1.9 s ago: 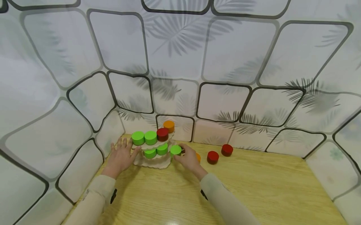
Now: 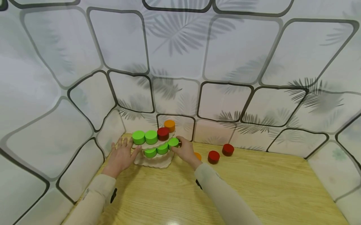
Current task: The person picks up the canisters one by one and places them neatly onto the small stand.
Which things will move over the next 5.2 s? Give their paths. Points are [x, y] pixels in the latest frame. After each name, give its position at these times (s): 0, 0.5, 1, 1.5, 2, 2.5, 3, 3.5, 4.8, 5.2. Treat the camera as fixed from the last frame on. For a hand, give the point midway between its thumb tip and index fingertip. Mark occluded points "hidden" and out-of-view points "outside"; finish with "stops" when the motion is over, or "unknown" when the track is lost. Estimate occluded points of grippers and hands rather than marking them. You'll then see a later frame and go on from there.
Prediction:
right hand: [173, 142] [173, 141] [172, 141] [171, 140] [171, 140] [171, 140] [175, 140] [188, 143] [193, 155] [194, 156]

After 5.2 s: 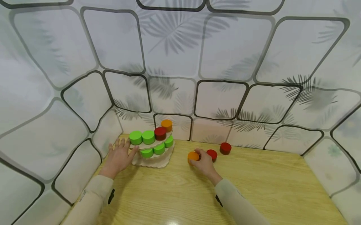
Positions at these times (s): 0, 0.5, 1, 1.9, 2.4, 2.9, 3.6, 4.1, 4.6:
orange round canister: [193, 157] [193, 157] [193, 158] [184, 158] [176, 160] [172, 162] [165, 162] [163, 162] [161, 162]
right hand: [192, 155] [193, 157] [193, 157] [183, 157] [176, 159] [171, 161] [164, 162] [162, 161] [161, 162]

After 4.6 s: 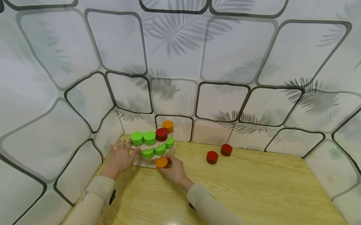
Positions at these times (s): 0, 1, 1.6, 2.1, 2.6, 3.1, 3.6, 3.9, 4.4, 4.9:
right hand: [161, 163] [159, 163] [156, 164] [155, 165] [155, 164] [157, 163] [171, 158] [183, 156] [201, 154] [215, 154]

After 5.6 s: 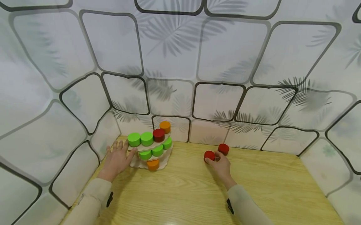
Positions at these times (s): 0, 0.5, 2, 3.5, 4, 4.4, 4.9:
red round canister: [210, 157] [210, 156] [179, 159] [165, 160] stops
right hand: [211, 154] [210, 155] [179, 158] [163, 160] stops

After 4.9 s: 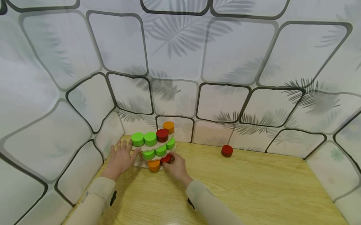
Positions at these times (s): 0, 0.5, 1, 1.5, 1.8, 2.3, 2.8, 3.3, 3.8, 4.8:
right hand: [165, 158] [165, 158] [165, 158] [175, 154] [191, 150] [215, 149] [227, 149] [229, 151] [229, 150] [221, 150]

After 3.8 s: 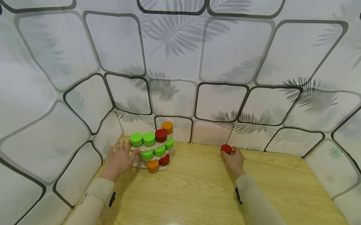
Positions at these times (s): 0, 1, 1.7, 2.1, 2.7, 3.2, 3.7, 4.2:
red round canister: [226, 150] [220, 149] [202, 151] [193, 151] [183, 150] [177, 151] [175, 151] [173, 150]
right hand: [228, 149] [220, 150] [201, 150] [193, 151] [183, 150] [177, 152] [174, 151] [172, 151]

